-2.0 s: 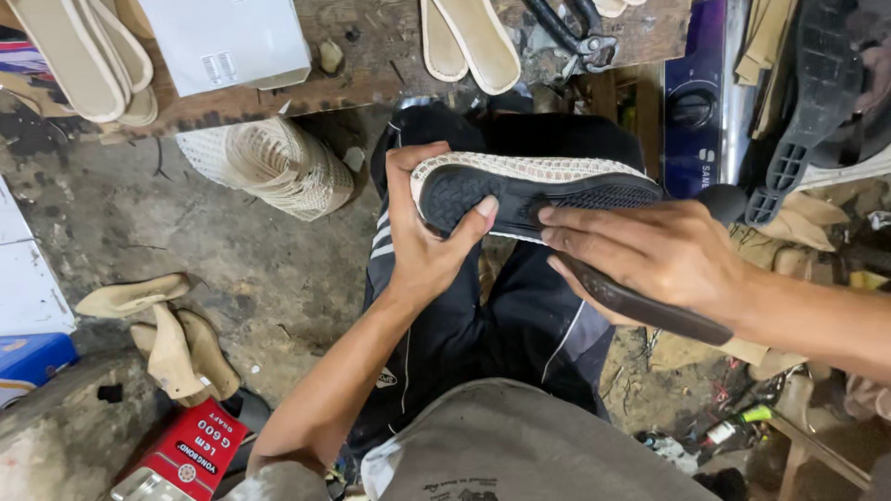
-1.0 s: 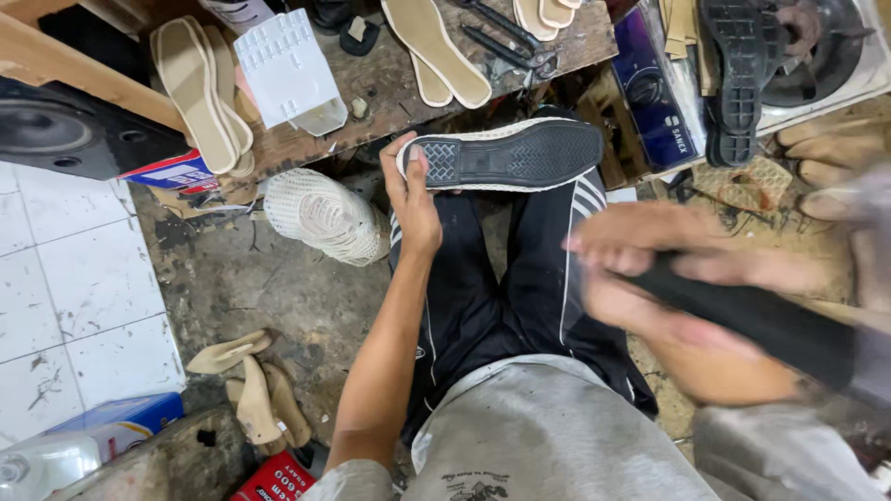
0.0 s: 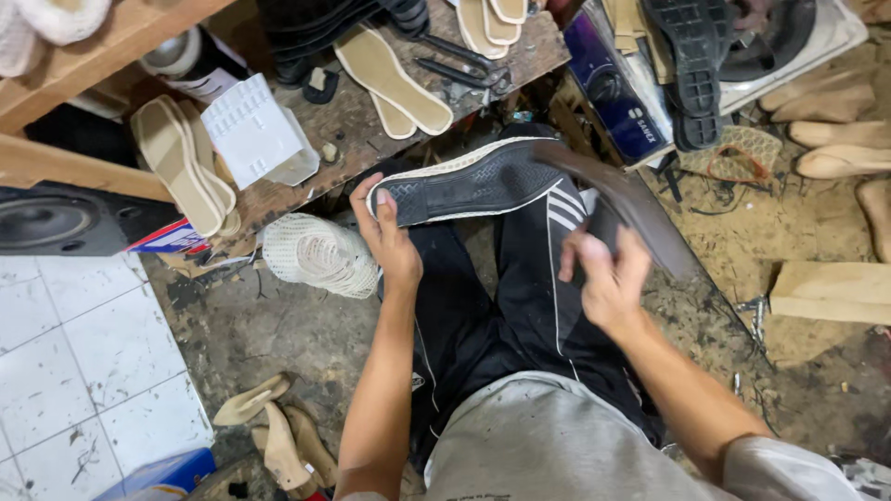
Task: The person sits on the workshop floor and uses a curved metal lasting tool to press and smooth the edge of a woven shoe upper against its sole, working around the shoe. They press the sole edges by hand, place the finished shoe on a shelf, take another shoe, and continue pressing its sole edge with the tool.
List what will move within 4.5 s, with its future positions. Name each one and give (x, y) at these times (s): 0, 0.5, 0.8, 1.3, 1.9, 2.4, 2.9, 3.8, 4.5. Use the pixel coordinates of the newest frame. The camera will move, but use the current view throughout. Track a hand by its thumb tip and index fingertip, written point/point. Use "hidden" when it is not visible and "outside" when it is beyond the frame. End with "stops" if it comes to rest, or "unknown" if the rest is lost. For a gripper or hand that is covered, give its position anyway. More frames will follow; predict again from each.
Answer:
white woven shoe with black sole on wooden last: (466, 182) (471, 179) (466, 183) (466, 186) (475, 176) (480, 181) (485, 184) (465, 217) (447, 251)
curved metal hammer tool with black handle: (613, 209) (550, 224) (587, 208) (723, 200) (469, 221) (428, 219) (506, 261) (572, 382) (572, 382)
left hand: (380, 194)/(380, 179) (382, 195)/(381, 179) (379, 195)/(378, 181) (378, 194)/(377, 178) (359, 183)/(384, 164) (350, 188)/(386, 164) (359, 184)/(392, 165) (339, 219)/(390, 192) (487, 264)/(385, 201)
right hand: (578, 232)/(566, 229) (535, 251)/(536, 237) (574, 229)/(573, 239) (656, 230)/(631, 232) (456, 239)/(460, 236) (438, 246)/(446, 226) (476, 260)/(485, 249) (511, 256)/(534, 171) (506, 296)/(493, 156)

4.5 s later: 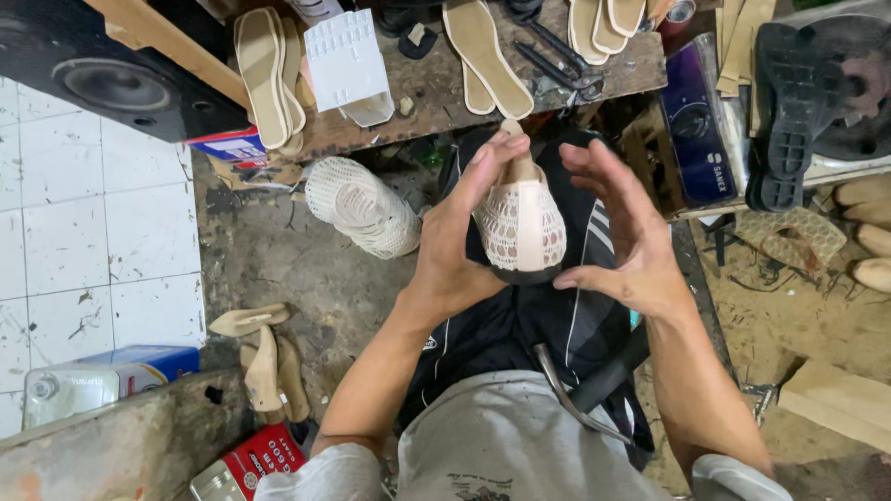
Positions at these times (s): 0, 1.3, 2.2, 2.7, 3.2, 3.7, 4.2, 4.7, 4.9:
white woven shoe with black sole on wooden last: (522, 220) (560, 209) (523, 290) (517, 282) (518, 283) (518, 283) (523, 272) (513, 284) (514, 286)
curved metal hammer tool with black handle: (585, 392) (585, 392) (598, 413) (673, 285) (677, 276) (677, 278) (698, 311) (659, 261) (659, 264)
left hand: (549, 249)/(490, 148) (567, 225)/(548, 165) (534, 255)/(547, 221) (543, 229)/(569, 241) (538, 250)/(557, 255) (538, 256)/(556, 256) (545, 248)/(559, 248) (537, 246)/(553, 252) (535, 252)/(552, 254)
right hand: (554, 286)/(591, 147) (540, 273)/(605, 184) (611, 428)/(584, 395) (636, 304)/(635, 306) (633, 279)/(607, 282) (625, 283)/(600, 290) (637, 300)/(627, 318) (619, 261)/(625, 292) (623, 265)/(603, 281)

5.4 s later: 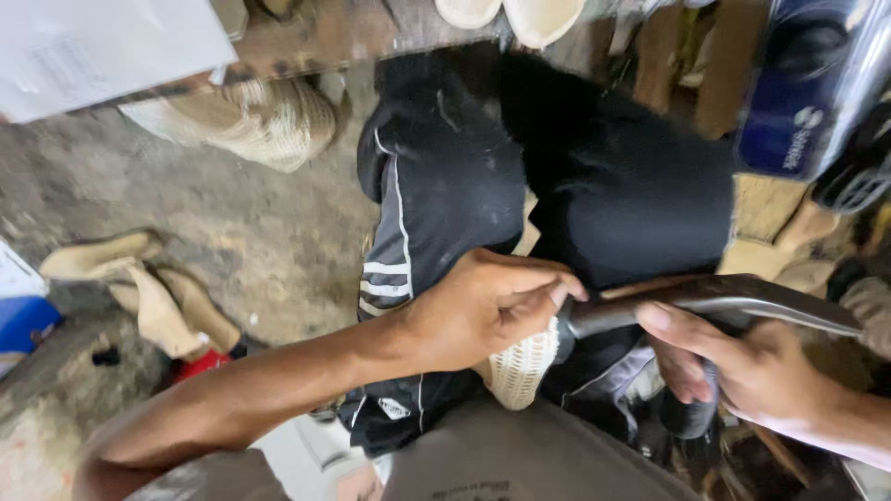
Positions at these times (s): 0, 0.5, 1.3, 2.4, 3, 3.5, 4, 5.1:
white woven shoe with black sole on wooden last: (522, 355) (506, 345) (506, 345) (508, 314) (506, 246) (511, 251) (517, 255) (501, 236)
curved metal hammer tool with black handle: (703, 303) (707, 391) (705, 336) outside (661, 468) (657, 424) (661, 416) outside
left hand: (558, 295)/(577, 294) (543, 274)/(561, 276) (530, 286)/(562, 271) (488, 336)/(510, 310) (504, 300)/(495, 273) (513, 316)/(502, 290) (521, 317)/(510, 290) (494, 283)/(491, 253)
right hand: (646, 312)/(655, 346) (633, 312)/(625, 350) (634, 290)/(639, 340) (632, 398)/(586, 370) (600, 364)/(588, 356) (600, 360)/(596, 347) (603, 342)/(600, 323) (657, 307)/(664, 273)

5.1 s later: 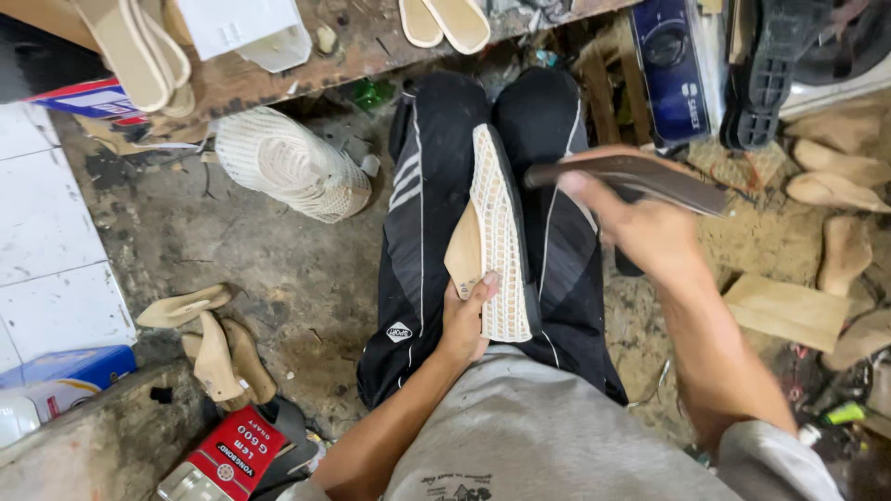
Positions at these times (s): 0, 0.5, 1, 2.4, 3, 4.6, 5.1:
white woven shoe with black sole on wooden last: (490, 239) (471, 191) (534, 169) (481, 165) (457, 71) outside outside
curved metal hammer tool with black handle: (633, 181) (578, 341) (568, 315) stops
left hand: (489, 279)/(486, 260) (468, 242)/(463, 219) (475, 164)/(481, 116) (451, 143)/(452, 109) (519, 260)/(422, 149) unknown
right hand: (563, 181)/(568, 167) (579, 335)/(555, 295) (519, 292)/(587, 202) (521, 264)/(542, 203) (536, 266)/(513, 122) (502, 172)/(495, 151) (499, 176)/(488, 161)

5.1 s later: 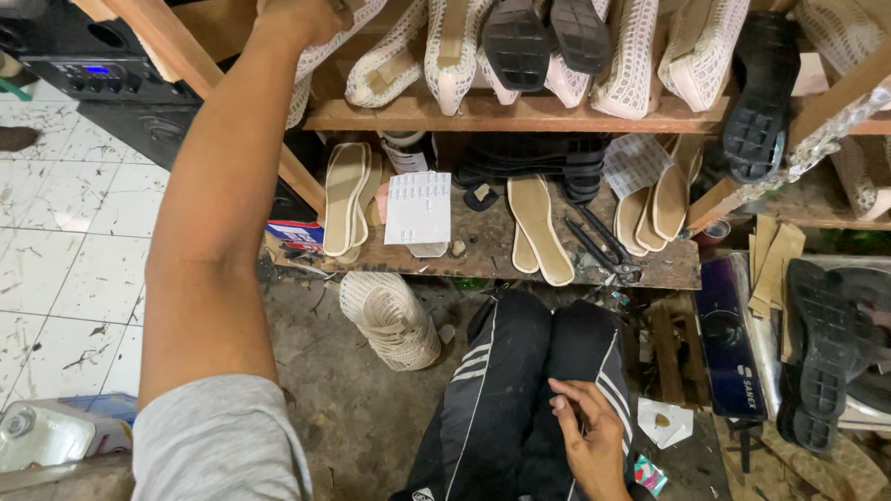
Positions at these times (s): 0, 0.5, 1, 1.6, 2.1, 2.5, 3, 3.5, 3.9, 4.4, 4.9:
white woven shoe with tan underside: hidden (422, 211) (588, 361) (515, 326) (494, 332) (500, 325) (502, 328) (506, 329) (502, 325) (493, 341) (491, 327)
black rubber sole: (821, 351) (821, 351) (821, 351) (821, 351) (837, 359) (832, 361) (889, 346) (842, 371) (762, 337) (666, 339) (524, 382)
flat tan strip: hidden (377, 147) (487, 218) stops
right hand: (559, 398)/(553, 382) (509, 396)/(538, 328) (576, 419)/(601, 360) (752, 336)/(760, 315) (804, 329)/(848, 283) (813, 338)/(841, 289) outside outside/(842, 327) (848, 315)/(754, 277) (673, 364)/(655, 339) (537, 382)/(538, 380)

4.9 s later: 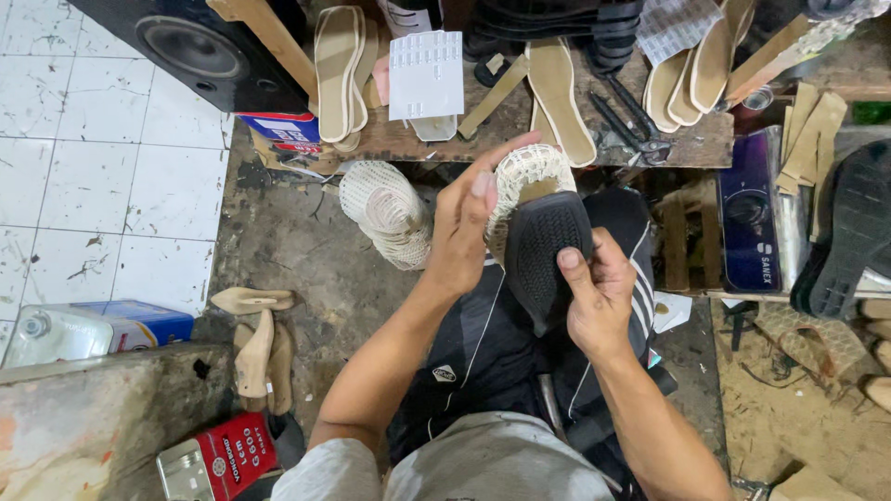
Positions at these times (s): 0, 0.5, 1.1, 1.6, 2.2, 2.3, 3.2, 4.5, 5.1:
white woven shoe with tan underside: (526, 181) (526, 192) (526, 194) (527, 196) (494, 199) (488, 193) (478, 199) (478, 189) (494, 206)
black rubber sole: (547, 257) (542, 253) (540, 251) (541, 258) (505, 255) (496, 242) (503, 180) (476, 203) (501, 230)
left hand: (498, 184)/(530, 144) (548, 212)/(538, 153) (546, 207)/(540, 158) (543, 209)/(539, 168) (495, 194)/(503, 166) (481, 181)/(490, 157) (465, 91)/(475, 84) (438, 135)/(453, 119) (490, 223)/(460, 168)
right hand: (566, 251)/(565, 251) (561, 250)/(559, 251) (560, 250)/(558, 253) (555, 255)/(554, 261) (516, 259)/(519, 269) (509, 262)/(522, 281) (524, 190)/(514, 219) (497, 233)/(509, 261) (525, 273)/(523, 268)

